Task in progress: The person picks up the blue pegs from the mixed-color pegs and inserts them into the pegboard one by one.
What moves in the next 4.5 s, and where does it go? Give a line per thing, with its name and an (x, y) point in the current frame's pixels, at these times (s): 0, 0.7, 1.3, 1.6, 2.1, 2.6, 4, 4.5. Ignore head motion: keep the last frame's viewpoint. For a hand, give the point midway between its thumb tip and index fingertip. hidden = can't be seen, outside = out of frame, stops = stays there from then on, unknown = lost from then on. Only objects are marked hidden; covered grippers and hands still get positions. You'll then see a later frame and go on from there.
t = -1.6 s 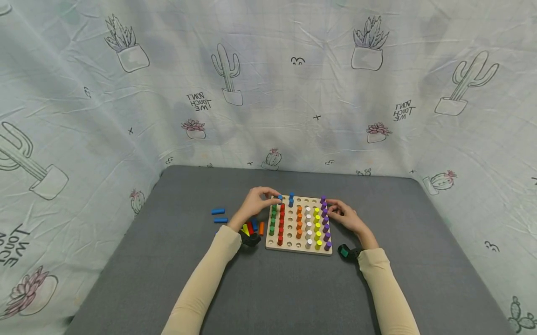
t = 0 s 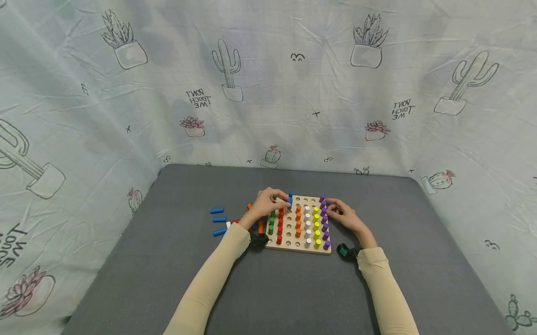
left hand: (286, 203) (287, 205) (288, 207) (289, 207) (289, 207) (289, 207) (271, 203) (260, 205)

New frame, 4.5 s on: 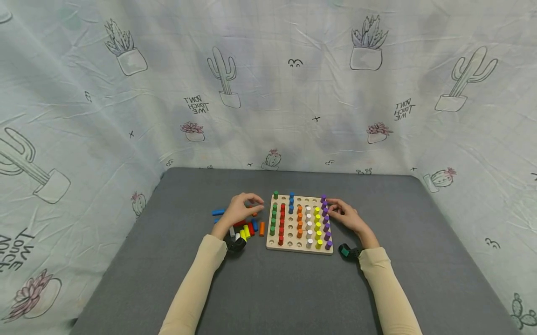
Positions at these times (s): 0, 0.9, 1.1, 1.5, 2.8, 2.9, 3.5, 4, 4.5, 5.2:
blue peg: (218, 212) (218, 212) (218, 212) (218, 212) (218, 211) (219, 210) (226, 205) (236, 201) (246, 203) (254, 201)
left hand: (260, 207) (240, 210) (235, 210) (226, 212) (221, 212) (221, 211) (226, 207) (235, 204) (242, 204) (252, 204)

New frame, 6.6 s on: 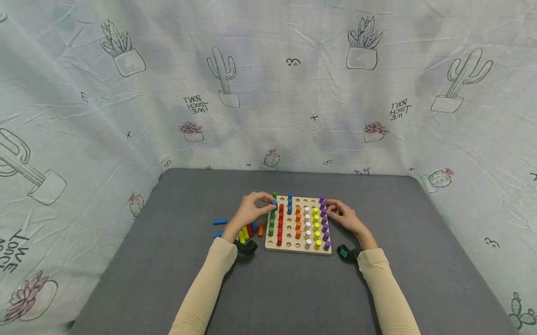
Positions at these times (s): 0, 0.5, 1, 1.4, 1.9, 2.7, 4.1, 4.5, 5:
blue peg: (274, 204) (284, 208) (290, 212) (291, 211) (290, 214) (290, 216) stops
left hand: (273, 206) (282, 209) (288, 213) (289, 214) (288, 216) (289, 219) (275, 211) (266, 212) (258, 220)

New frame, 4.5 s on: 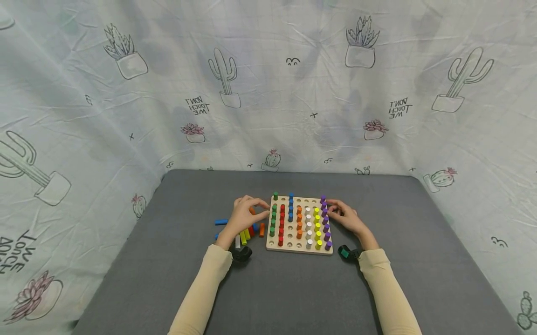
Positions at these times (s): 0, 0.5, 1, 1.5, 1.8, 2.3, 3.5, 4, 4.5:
blue peg: (255, 227) (255, 227) (255, 227) (255, 226) (256, 226) (254, 221) (259, 209) (258, 224) (254, 216)
left hand: (266, 211) (259, 219) (256, 226) (256, 231) (257, 230) (258, 225) (261, 213) (262, 211) (259, 216)

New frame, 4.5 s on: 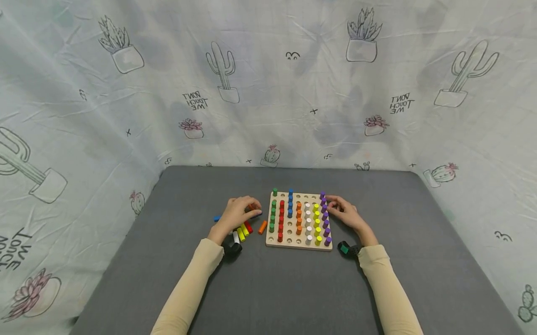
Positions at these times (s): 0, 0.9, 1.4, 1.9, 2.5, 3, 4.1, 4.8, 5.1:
blue peg: (253, 213) (259, 213) (262, 211) (266, 207) (271, 205) (275, 204) (290, 213) (291, 220) (292, 221)
left hand: (258, 213) (259, 215) (262, 213) (265, 210) (269, 208) (273, 205) (287, 214) (290, 221) (290, 222)

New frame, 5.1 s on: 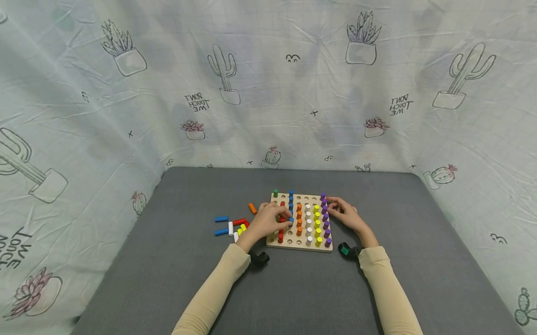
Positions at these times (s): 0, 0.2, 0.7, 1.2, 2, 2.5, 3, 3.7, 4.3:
left hand: (289, 222) (289, 222) (288, 221) (282, 217) (263, 214) (249, 216) (237, 220) (225, 221) (223, 220)

